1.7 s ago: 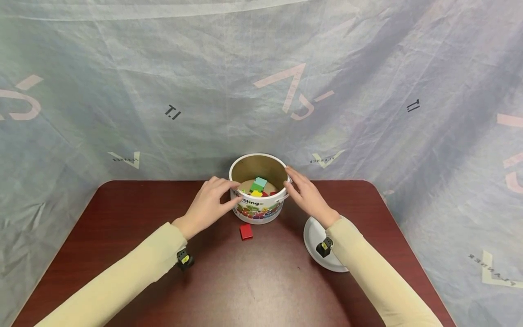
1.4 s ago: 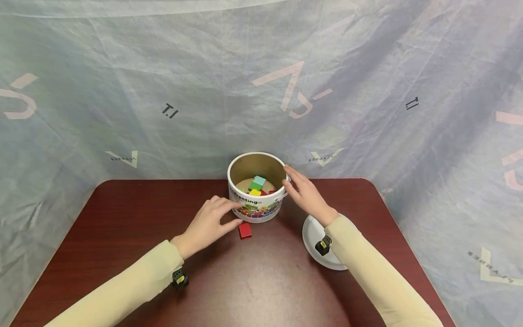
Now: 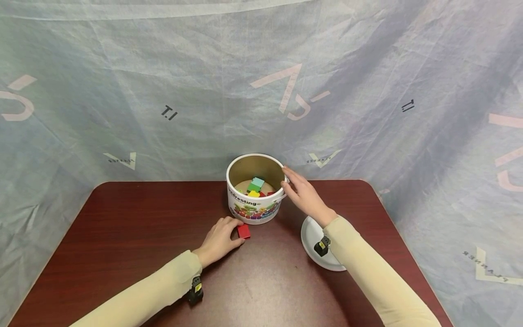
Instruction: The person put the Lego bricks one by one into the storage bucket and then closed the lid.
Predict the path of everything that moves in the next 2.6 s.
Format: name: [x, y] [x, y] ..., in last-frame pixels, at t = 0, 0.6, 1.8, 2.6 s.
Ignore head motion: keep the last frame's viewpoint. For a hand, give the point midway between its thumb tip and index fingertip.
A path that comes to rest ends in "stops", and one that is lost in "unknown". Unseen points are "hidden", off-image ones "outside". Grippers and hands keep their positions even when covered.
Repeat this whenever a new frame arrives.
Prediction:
red square toy brick: [244, 232] [246, 234] [251, 221] [247, 176]
left hand: [244, 234] [246, 236] [251, 224] [248, 178]

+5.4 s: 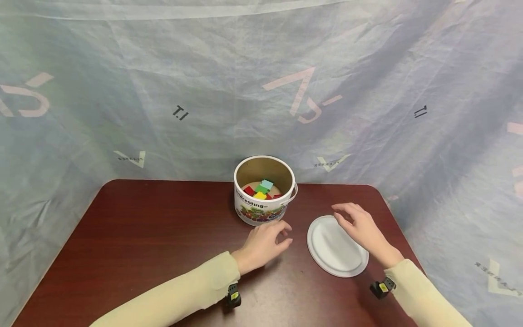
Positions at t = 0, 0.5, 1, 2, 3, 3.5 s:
white round bucket lid: [337, 245] [337, 245] [337, 245] [341, 244] [339, 239] [335, 232]
left hand: [292, 236] [301, 235] [305, 238] [309, 243] [309, 238] [305, 230]
right hand: [335, 213] [354, 228] [366, 237] [369, 243] [367, 234] [363, 225]

